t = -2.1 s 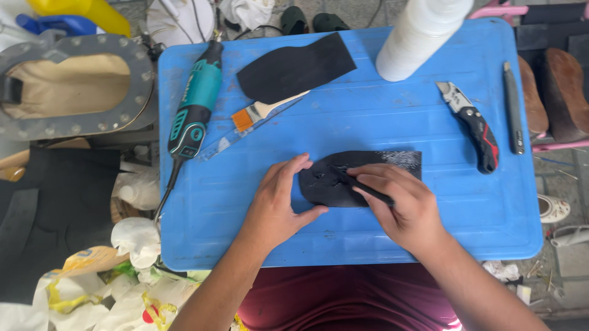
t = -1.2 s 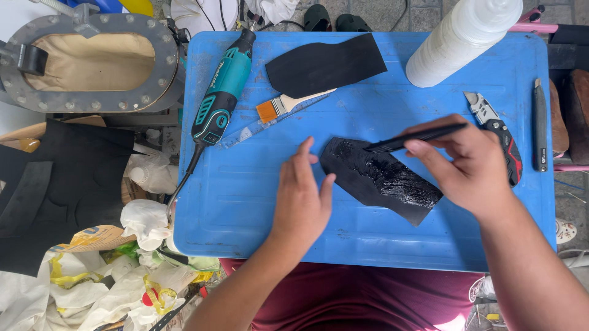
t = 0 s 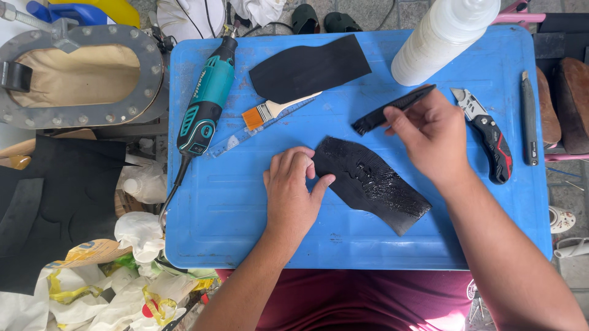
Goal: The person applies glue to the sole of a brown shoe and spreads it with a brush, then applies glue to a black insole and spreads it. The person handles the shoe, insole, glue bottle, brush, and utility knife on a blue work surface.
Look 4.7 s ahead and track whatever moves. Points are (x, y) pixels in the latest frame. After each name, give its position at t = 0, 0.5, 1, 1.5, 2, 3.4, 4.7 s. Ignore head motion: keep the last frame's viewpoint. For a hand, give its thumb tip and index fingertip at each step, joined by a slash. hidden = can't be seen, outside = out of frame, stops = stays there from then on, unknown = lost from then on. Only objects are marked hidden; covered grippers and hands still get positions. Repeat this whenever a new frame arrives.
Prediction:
black glue brush: (394, 109) (420, 116) (414, 147) (415, 176) (475, 171) (399, 129) (529, 149)
left hand: (333, 180)/(315, 169) (330, 178)/(310, 173) (332, 177)/(312, 177) (331, 179)/(312, 178) (329, 181)/(312, 176) (331, 186)/(313, 185) (334, 224)/(372, 157)
right hand: (382, 119)/(390, 114) (409, 126)/(416, 129) (413, 147)/(422, 151) (424, 171)/(434, 175) (460, 175)/(466, 175) (397, 137)/(401, 128) (546, 141)/(546, 139)

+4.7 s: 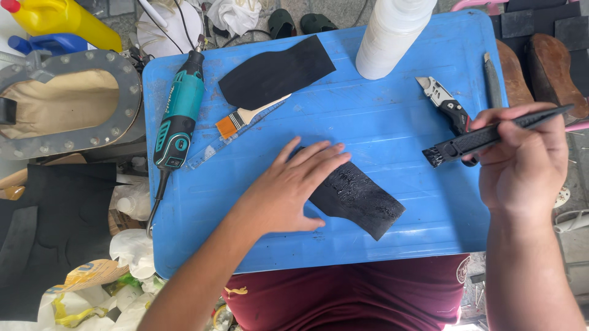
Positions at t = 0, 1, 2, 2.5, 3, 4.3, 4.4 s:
black insole piece: (348, 192) (300, 191) (315, 185) stops
black glue brush: (495, 133) (383, 91) (384, 113) (370, 114) (384, 115) (424, 156) (427, 161)
white squeeze bottle of glue: (393, 32) (393, 32) (356, 88) (344, 89) (359, 89) (395, 131) (397, 136)
left hand: (318, 226)/(344, 156) (315, 244)/(250, 194) (265, 160)/(255, 121) (254, 154)/(246, 123) (251, 153)/(245, 124) stops
right hand: (510, 124)/(509, 123) (450, 54)/(346, 64) (344, 111)/(368, 68) (330, 112)/(354, 66) (344, 110)/(371, 66) (380, 151)/(394, 124) (381, 157)/(395, 129)

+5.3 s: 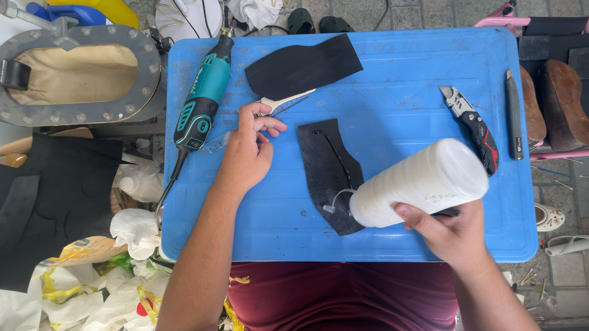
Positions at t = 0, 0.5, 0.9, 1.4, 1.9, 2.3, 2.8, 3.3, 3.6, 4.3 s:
black insole piece: (332, 177) (332, 177) (337, 177) (327, 178) (325, 180) (325, 181) (327, 181) (329, 182) (332, 183) (358, 193)
black glue brush: (445, 211) (447, 182) (419, 122) (409, 115) (427, 150) (404, 144) (420, 144) (399, 141) (397, 143) (441, 148)
white squeeze bottle of glue: (419, 185) (437, 146) (416, 72) (425, 50) stops
left hand: (265, 139)/(265, 110) (270, 144)/(271, 109) (353, 188)/(297, 134) (347, 189)/(336, 125) (352, 193)/(338, 132) (352, 194)/(337, 135) (354, 192)/(338, 138) (356, 192)/(340, 139) (359, 190)/(341, 140) (387, 190)/(341, 129)
right hand: (401, 208)/(409, 185) (431, 158)/(429, 144) (467, 63)/(415, 61) (456, 65)/(389, 74) (425, 144)/(422, 140) (394, 143)/(397, 143) (402, 141)/(405, 149) (391, 139)/(396, 145) (393, 139)/(397, 146) (422, 143)/(425, 147)

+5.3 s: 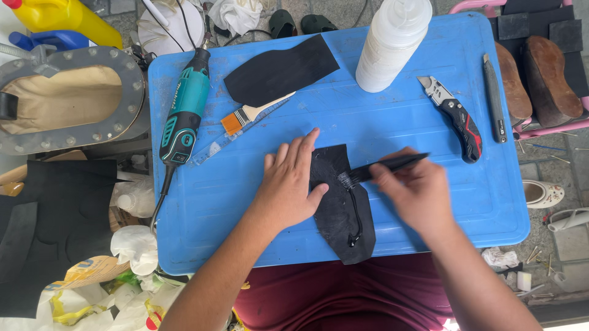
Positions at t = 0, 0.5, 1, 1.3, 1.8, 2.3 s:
black insole piece: (341, 203) (350, 198) (347, 200) (346, 197) (336, 194) (319, 194)
black glue brush: (385, 166) (406, 155) (392, 160) (410, 140) (418, 135) (401, 132)
left hand: (325, 190)/(314, 129) (329, 199)/(290, 130) (307, 209)/(329, 134) (305, 210)/(325, 136) (299, 217)/(306, 145) (290, 229)/(267, 164)
right hand: (378, 169)/(381, 166) (387, 161)/(394, 159) (381, 169)/(390, 162) (384, 163)/(391, 160) (389, 155)/(398, 156) (380, 151)/(396, 152)

